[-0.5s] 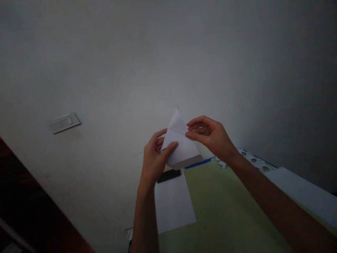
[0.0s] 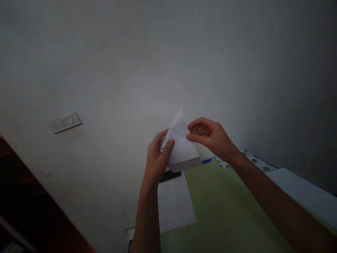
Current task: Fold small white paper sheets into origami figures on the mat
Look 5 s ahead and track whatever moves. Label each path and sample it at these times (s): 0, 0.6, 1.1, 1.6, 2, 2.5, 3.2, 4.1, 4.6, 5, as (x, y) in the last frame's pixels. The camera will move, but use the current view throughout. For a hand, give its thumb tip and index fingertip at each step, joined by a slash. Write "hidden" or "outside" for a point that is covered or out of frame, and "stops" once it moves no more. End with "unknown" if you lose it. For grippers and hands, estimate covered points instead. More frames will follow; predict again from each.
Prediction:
folded white origami paper: (182, 144) (178, 148) (176, 147) (179, 147) (179, 147) (180, 147) (178, 151) (179, 147) (176, 153) (176, 153)
left hand: (174, 141)/(172, 131) (170, 138)/(168, 128) (161, 134)/(167, 131) (168, 136)/(165, 131) (171, 138)/(166, 134) (170, 137)/(164, 135) (150, 135)/(158, 133) (154, 133)/(157, 132) (146, 139)/(150, 139) (149, 138)/(151, 139)
right hand: (185, 137)/(189, 130) (185, 147)/(182, 147) (183, 142)/(179, 140) (186, 140)/(180, 138) (184, 141)/(179, 135) (185, 139)/(180, 137) (185, 142)/(179, 141) (185, 140)/(180, 138) (181, 145)/(177, 144) (181, 146)/(177, 145)

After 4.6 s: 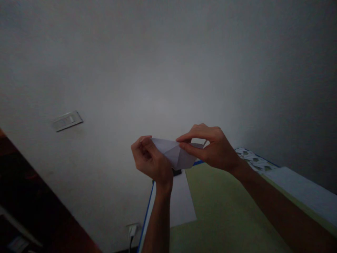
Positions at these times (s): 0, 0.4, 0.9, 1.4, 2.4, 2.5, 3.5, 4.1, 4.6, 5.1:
folded white origami paper: (176, 153) (176, 153) (175, 150) (177, 148) (187, 150) (189, 153) (194, 161) (190, 165) (196, 160) (204, 152)
left hand: (145, 139)/(150, 138) (148, 137)/(151, 139) (153, 136)/(162, 151) (151, 137)/(161, 148) (170, 132)/(172, 140) (174, 133)/(175, 140) (185, 140)/(183, 141) (180, 137)/(179, 139) (183, 142)/(183, 145) (191, 146)/(190, 150)
right hand: (182, 145)/(177, 144) (182, 146)/(177, 145) (183, 140)/(178, 136) (185, 137)/(180, 134) (183, 134)/(179, 131) (183, 134)/(178, 130) (183, 131)/(182, 133) (181, 134)/(178, 136) (185, 128)/(183, 130) (200, 117)/(197, 117)

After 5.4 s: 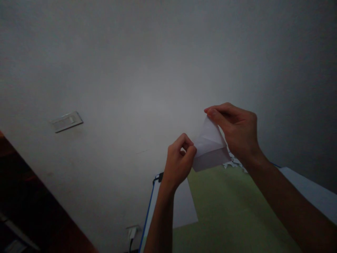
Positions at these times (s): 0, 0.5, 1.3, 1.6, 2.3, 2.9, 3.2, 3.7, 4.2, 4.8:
folded white origami paper: (210, 146) (217, 139) (206, 153) (209, 152) (216, 140) (215, 134) (205, 148) (190, 150) (190, 149) (189, 152)
left hand: (193, 148)/(192, 153) (184, 141)/(186, 143) (194, 142)/(196, 154) (196, 146)/(197, 158) (196, 151)/(200, 161) (189, 139)/(189, 134) (197, 140)/(196, 149) (181, 137)/(179, 148) (180, 137)/(180, 147) (180, 136)/(178, 142)
right hand: (208, 112)/(205, 112) (221, 107)/(221, 106) (194, 121)/(191, 122) (198, 118)/(195, 119) (218, 106)/(216, 105) (220, 104)/(219, 103) (198, 112)/(193, 115) (187, 137)/(190, 140) (191, 134)/(192, 139) (188, 140)/(187, 141)

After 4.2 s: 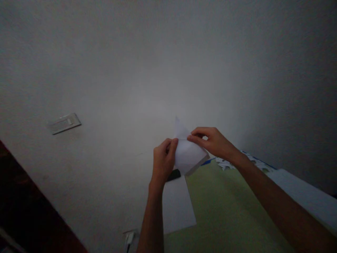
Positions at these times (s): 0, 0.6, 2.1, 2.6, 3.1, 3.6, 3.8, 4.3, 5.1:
folded white origami paper: (187, 152) (186, 155) (191, 157) (197, 159) (198, 157) (200, 157) (197, 156) (184, 151) (178, 141)
left hand: (178, 140)/(178, 150) (177, 140)/(176, 145) (181, 132)/(182, 143) (189, 137)/(187, 149) (189, 140)/(189, 144) (191, 141)/(190, 147) (190, 142)/(189, 147) (171, 137)/(166, 131) (166, 138)/(170, 136)
right hand: (188, 138)/(189, 142) (185, 143)/(185, 144) (183, 127)/(188, 138) (188, 124)/(193, 134) (185, 129)/(197, 136) (191, 124)/(196, 137) (191, 126)/(190, 131) (186, 140)/(185, 139) (187, 136)/(185, 114)

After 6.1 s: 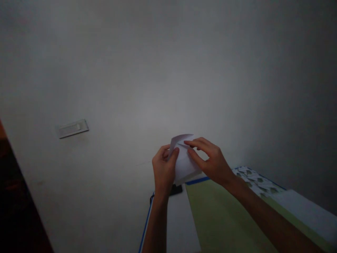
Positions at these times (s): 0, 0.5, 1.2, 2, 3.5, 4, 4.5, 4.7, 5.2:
folded white origami paper: (184, 160) (186, 163) (186, 157) (187, 159) (192, 163) (194, 162) (191, 151) (192, 152) (194, 154)
left hand: (179, 149)/(177, 147) (178, 146)/(175, 144) (178, 151)/(175, 145) (182, 153)/(183, 148) (182, 149)/(182, 149) (186, 152)/(184, 151) (181, 148)/(180, 147) (182, 149)/(181, 148) (183, 150)/(183, 149)
right hand: (190, 151)/(183, 143) (190, 150)/(183, 148) (192, 149)/(189, 148) (191, 151)/(184, 147) (195, 149)/(187, 147) (199, 154)/(190, 151) (195, 148)/(191, 145) (196, 151)/(189, 146) (197, 154)/(189, 148)

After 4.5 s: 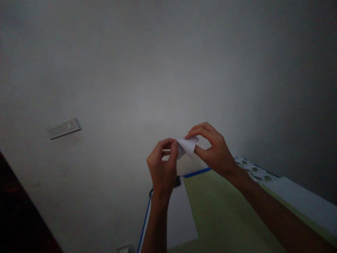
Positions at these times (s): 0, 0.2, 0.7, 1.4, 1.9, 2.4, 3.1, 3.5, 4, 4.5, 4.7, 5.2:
folded white origami paper: (187, 146) (188, 147) (190, 149) (191, 151) (188, 151) (189, 158) (191, 154) (191, 155) (191, 153) (191, 156) stops
left hand: (176, 144)/(176, 142) (178, 144)/(177, 143) (179, 146)/(179, 144) (182, 145)/(182, 145) (178, 144)/(176, 143) (178, 143)/(176, 141) (192, 154)/(182, 135) (183, 149)/(182, 138) (183, 147)/(179, 137) (179, 148)/(180, 139) (178, 148)/(179, 139) (181, 147)/(181, 141)
right hand: (191, 143)/(186, 139) (193, 146)/(185, 141) (193, 149)/(184, 143) (195, 150)/(186, 145) (190, 146)/(181, 141) (190, 147)/(181, 138) (191, 144)/(184, 131) (189, 146)/(182, 134) (191, 144)/(184, 133) (191, 146)/(182, 135) (192, 149)/(182, 136) (192, 144)/(184, 133)

